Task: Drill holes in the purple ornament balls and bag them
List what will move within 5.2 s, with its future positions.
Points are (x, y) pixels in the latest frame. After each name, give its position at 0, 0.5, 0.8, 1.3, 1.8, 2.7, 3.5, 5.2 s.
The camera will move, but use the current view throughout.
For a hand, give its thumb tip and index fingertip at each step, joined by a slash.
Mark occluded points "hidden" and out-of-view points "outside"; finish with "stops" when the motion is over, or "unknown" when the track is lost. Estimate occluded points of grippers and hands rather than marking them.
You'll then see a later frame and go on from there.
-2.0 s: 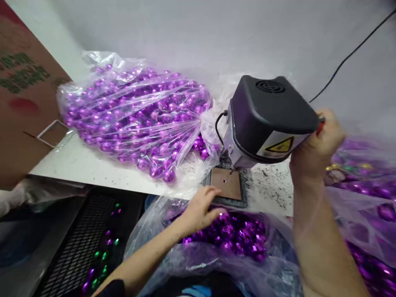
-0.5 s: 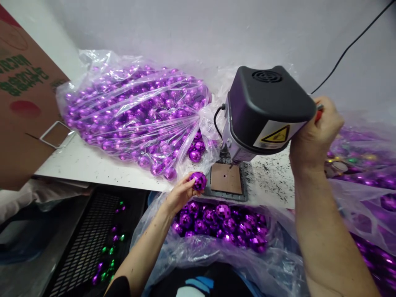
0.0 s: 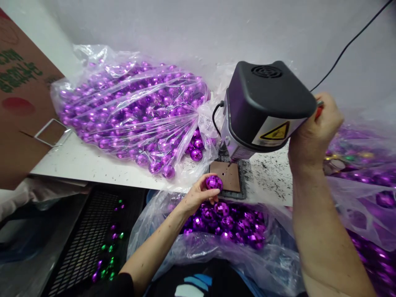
drill press lever with red grip: (319, 111) (318, 110) (319, 110) (320, 110) (320, 110) (319, 109) (316, 151) hidden
purple faceted ornament ball: (214, 184) (220, 176) (217, 174) (221, 170) (224, 167) (226, 171) (228, 171) (214, 196)
left hand: (221, 191)/(217, 176) (226, 179)/(222, 167) (224, 179)/(216, 166) (227, 176)/(222, 163) (228, 173)/(224, 161) (228, 177)/(227, 163) (230, 178)/(228, 165) (220, 203)/(216, 182)
right hand: (318, 92)/(299, 113) (320, 91)/(296, 112) (323, 91)/(301, 114) (321, 91)/(298, 113) (320, 91)/(298, 112) (319, 92)/(300, 111) (303, 141)/(297, 143) unknown

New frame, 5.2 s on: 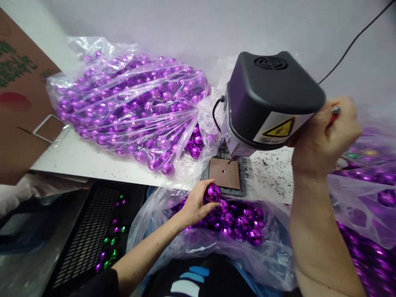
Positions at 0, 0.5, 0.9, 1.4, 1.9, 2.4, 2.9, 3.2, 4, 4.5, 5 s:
drill press lever with red grip: hidden (329, 113) (327, 112) (327, 110) (325, 108) (326, 107) (326, 106) (328, 105) (327, 105) (313, 160) (295, 172)
purple faceted ornament ball: (196, 152) (196, 152) (196, 152) (196, 152) (195, 152) (192, 163) (216, 173) (215, 166) (225, 169) stops
left hand: (219, 200)/(216, 179) (212, 201)/(208, 182) (218, 226)/(215, 202) (209, 206)/(210, 206) (201, 157)/(198, 146) (198, 171)/(196, 154) (223, 181)/(218, 164) (220, 165)/(217, 161) (230, 174)/(226, 161) stops

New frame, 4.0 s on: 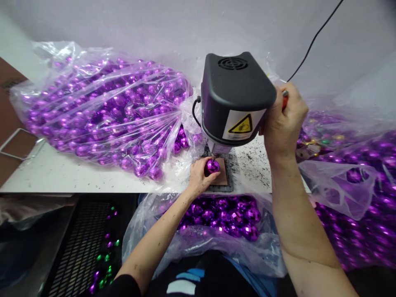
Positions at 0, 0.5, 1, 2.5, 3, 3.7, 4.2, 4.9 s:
drill press lever with red grip: (284, 101) (280, 151) (269, 163) (276, 156) (283, 101) stops
purple faceted ornament ball: (212, 167) (213, 166) (213, 167) (212, 167) (207, 199) hidden hidden hidden
left hand: (217, 172)/(212, 159) (218, 172)/(213, 160) (219, 172)/(213, 160) (219, 172)/(213, 161) (214, 206)/(213, 184) (154, 161)/(155, 156) (180, 160)/(189, 157) (184, 157)/(188, 148)
right hand: (278, 84)/(270, 106) (266, 145)/(264, 145) (254, 160)/(259, 153) (262, 151)/(263, 144) (275, 86)/(274, 108) (269, 88)/(272, 107) stops

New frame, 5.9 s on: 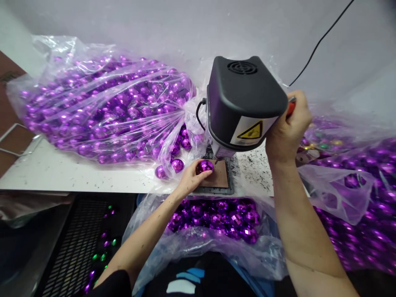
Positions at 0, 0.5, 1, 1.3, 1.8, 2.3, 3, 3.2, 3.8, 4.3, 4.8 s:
drill press lever with red grip: (291, 106) (292, 107) (293, 107) (292, 108) (286, 155) (273, 168) (269, 172) (268, 172) (288, 150) (292, 109) (289, 109)
purple faceted ornament ball: (205, 167) (209, 165) (214, 170) (213, 170) (214, 169) (214, 170) (214, 169) (214, 169) (214, 169) hidden hidden
purple faceted ornament ball: (178, 166) (178, 166) (178, 166) (178, 166) (178, 166) (178, 166) (178, 166) (178, 166) (178, 166) (178, 166) (178, 154)
left hand: (211, 170)/(207, 161) (215, 165)/(210, 161) (218, 174)/(214, 161) (219, 174)/(213, 161) (219, 175)/(214, 162) (220, 174)/(214, 162) (221, 175)/(214, 162) (221, 175)/(213, 162) (219, 175)/(214, 161) (200, 199)/(199, 179) (183, 160)/(179, 149)
right hand: (287, 92)/(277, 111) (289, 93)/(279, 111) (291, 94)/(280, 110) (290, 93)/(279, 111) (274, 148)/(273, 146) (261, 164)/(265, 157) (256, 168)/(262, 160) (256, 169)/(262, 161) (276, 144)/(269, 140) (285, 91)/(278, 113) (284, 90)/(278, 110)

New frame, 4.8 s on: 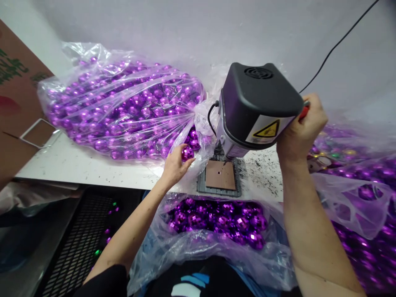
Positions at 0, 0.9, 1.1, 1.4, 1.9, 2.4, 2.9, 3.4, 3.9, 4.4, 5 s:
drill press lever with red grip: (304, 111) (305, 110) (306, 109) (304, 110) (305, 110) (305, 109) (307, 146) (288, 169) (280, 171) (262, 171) (309, 115)
purple faceted ornament ball: (187, 153) (211, 173) (214, 173) (218, 170) (222, 170) (222, 170) (223, 170) (223, 170) (222, 170) (221, 171) (221, 200)
left hand: (192, 159)/(189, 148) (215, 174)/(211, 168) (218, 176)/(216, 164) (221, 175)/(219, 161) (225, 176)/(223, 162) (227, 176)/(223, 163) (227, 175)/(223, 164) (228, 175)/(223, 165) (227, 175)/(223, 165) (228, 175)/(222, 165) (222, 208)/(225, 187)
right hand: (300, 93)/(291, 112) (305, 93)/(292, 112) (305, 92)/(290, 111) (302, 90)/(290, 111) (305, 91)/(292, 112) (307, 93)/(291, 112) (293, 135)/(289, 137) (272, 161)/(277, 158) (269, 166)/(269, 158) (257, 170)/(259, 163) (308, 98)/(292, 115)

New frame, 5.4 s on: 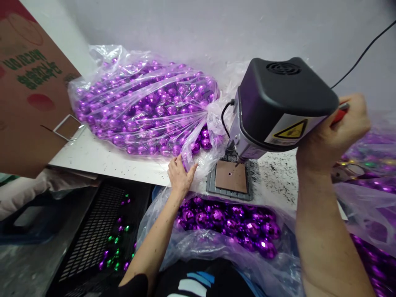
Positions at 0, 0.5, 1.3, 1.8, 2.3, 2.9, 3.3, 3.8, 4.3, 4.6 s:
drill press lever with red grip: (338, 115) (338, 114) (335, 112) (335, 111) (334, 110) (337, 109) (330, 157) (307, 175) (299, 177) (295, 180)
purple faceted ornament ball: (191, 164) (191, 164) (201, 163) (212, 173) (229, 171) (236, 170) stops
left hand: (194, 164)/(181, 155) (185, 168)/(180, 155) (209, 169)/(202, 154) (222, 179)/(217, 161) (230, 175)/(226, 162) (237, 178)/(234, 164) stops
right hand: (336, 94)/(313, 114) (332, 94)/(315, 113) (330, 91)/(311, 109) (333, 88)/(315, 110) (336, 87)/(316, 109) (340, 87)/(318, 111) (316, 147)/(310, 147) (291, 168)/(298, 162) (289, 172)/(290, 164) (281, 173)/(283, 166)

